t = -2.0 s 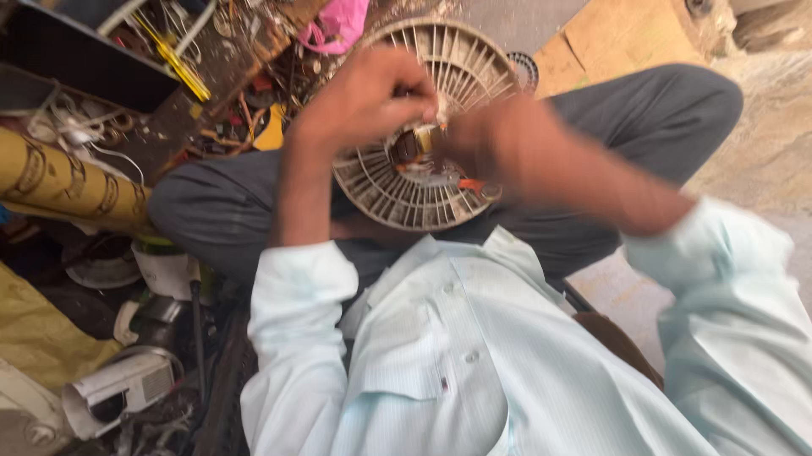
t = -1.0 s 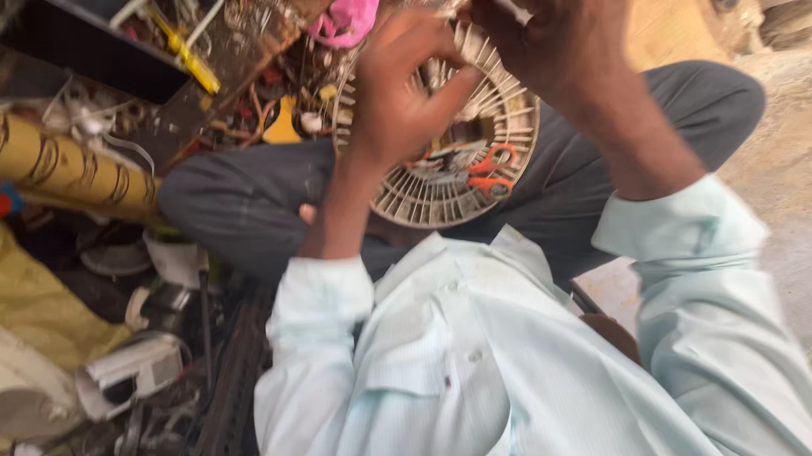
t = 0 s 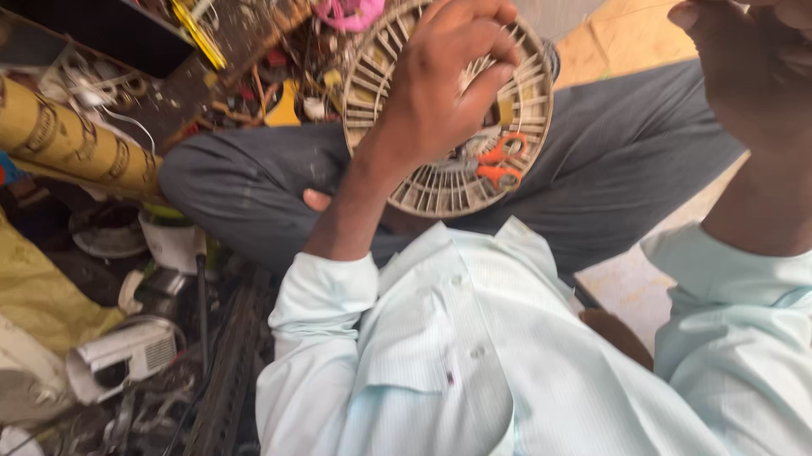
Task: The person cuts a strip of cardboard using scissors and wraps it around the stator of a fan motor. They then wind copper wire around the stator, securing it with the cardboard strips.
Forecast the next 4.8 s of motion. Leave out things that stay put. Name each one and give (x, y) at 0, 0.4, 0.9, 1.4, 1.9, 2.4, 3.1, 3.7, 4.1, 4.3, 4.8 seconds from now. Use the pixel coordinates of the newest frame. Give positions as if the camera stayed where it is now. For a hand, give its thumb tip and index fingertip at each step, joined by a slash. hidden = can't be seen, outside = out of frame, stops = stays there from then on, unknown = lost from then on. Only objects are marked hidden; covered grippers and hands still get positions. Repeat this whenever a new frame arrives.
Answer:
fan motor stator with shaft: (488, 114) (488, 114) (488, 114) (463, 100) (472, 98) (470, 112) stops
left hand: (503, 79)/(503, 70) (472, 172)/(477, 167) (463, 146)/(463, 141) (449, 150)/(441, 118) (443, 136)/(445, 120) (448, 106)/(459, 98) (476, 126)/(475, 84) (464, 146)/(474, 145) (480, 70)/(462, 63) (465, 52)/(455, 52) (470, 155)/(477, 151)
right hand: (695, 64)/(697, 47) (717, 63)/(713, 51) unknown

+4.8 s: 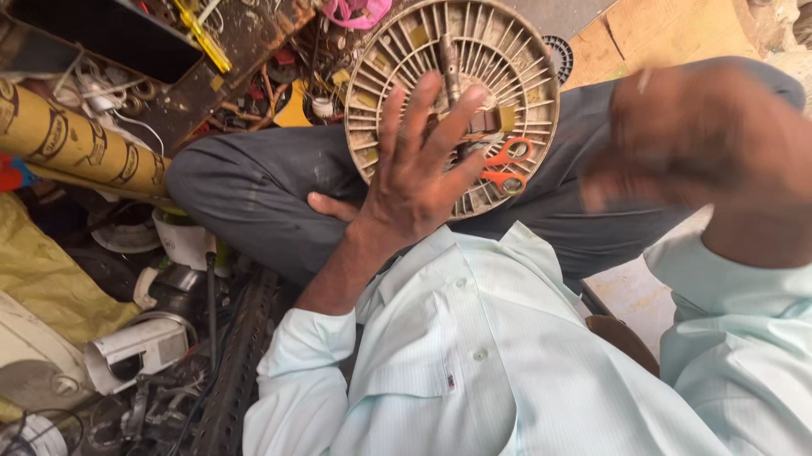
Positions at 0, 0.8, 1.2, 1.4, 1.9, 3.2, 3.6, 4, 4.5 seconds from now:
thin copper wire: hidden (499, 195) hidden hidden hidden hidden (476, 84) (299, 149) (374, 160)
left hand: (475, 157)/(482, 153) (447, 140)/(445, 134) (476, 106)/(468, 98) (479, 155)/(479, 147) (466, 97)/(456, 91) (471, 78)/(454, 72) (465, 137)/(467, 129) (477, 146)/(479, 120) (476, 72)/(470, 59)
right hand: (595, 182)/(595, 157) (541, 215)/(516, 204) unknown

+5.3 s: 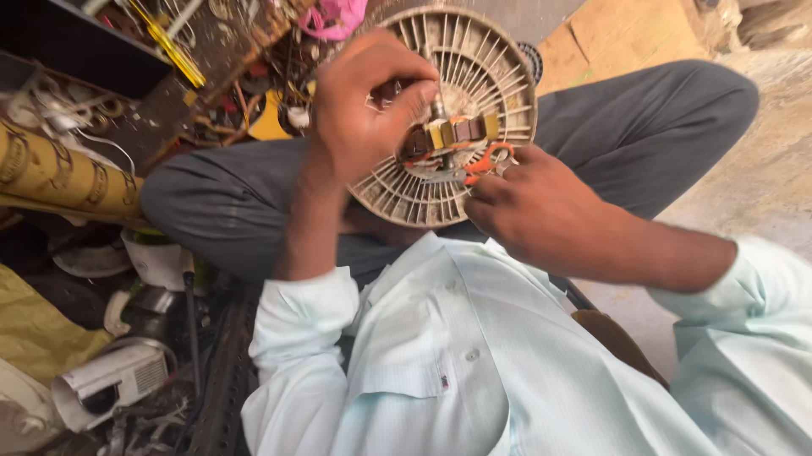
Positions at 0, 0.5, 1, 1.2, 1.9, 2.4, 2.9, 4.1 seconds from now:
fan motor stator with shaft: (450, 134) (450, 134) (450, 134) (450, 134) (450, 134) (450, 134) (476, 107) (500, 154)
thin copper wire: (462, 185) (461, 185) (460, 186) (459, 186) (465, 188) (469, 190) (465, 108) hidden
left hand: (438, 100)/(439, 87) (444, 106)/(434, 90) (458, 77)/(449, 69) (448, 107)/(453, 93) (446, 162)/(451, 155) (442, 127)/(443, 116) (482, 168)/(463, 89) (496, 178)/(501, 147)
right hand: (481, 224)/(474, 217) (483, 145)/(455, 141) (484, 30)/(485, 29) (498, 193)/(487, 183) (499, 155)/(498, 142) (504, 205)/(486, 189) (474, 97)/(481, 85) (472, 96)/(472, 85)

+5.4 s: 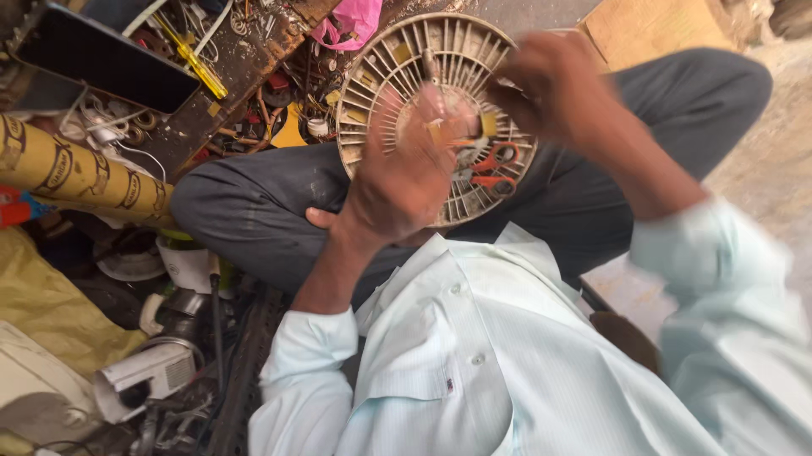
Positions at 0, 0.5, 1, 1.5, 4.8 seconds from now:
fan motor stator with shaft: (459, 129) (459, 129) (459, 129) (459, 129) (441, 146)
thin copper wire: hidden hidden (359, 123) (461, 181) hidden
left hand: (458, 161)/(462, 156) (452, 152)/(460, 142) (449, 125)/(444, 116) (446, 111)/(442, 91) (444, 164)/(411, 100)
right hand: (490, 93)/(498, 87) (517, 144)/(511, 134) (497, 189)/(499, 180) (491, 184)/(489, 174) (488, 52)/(494, 42)

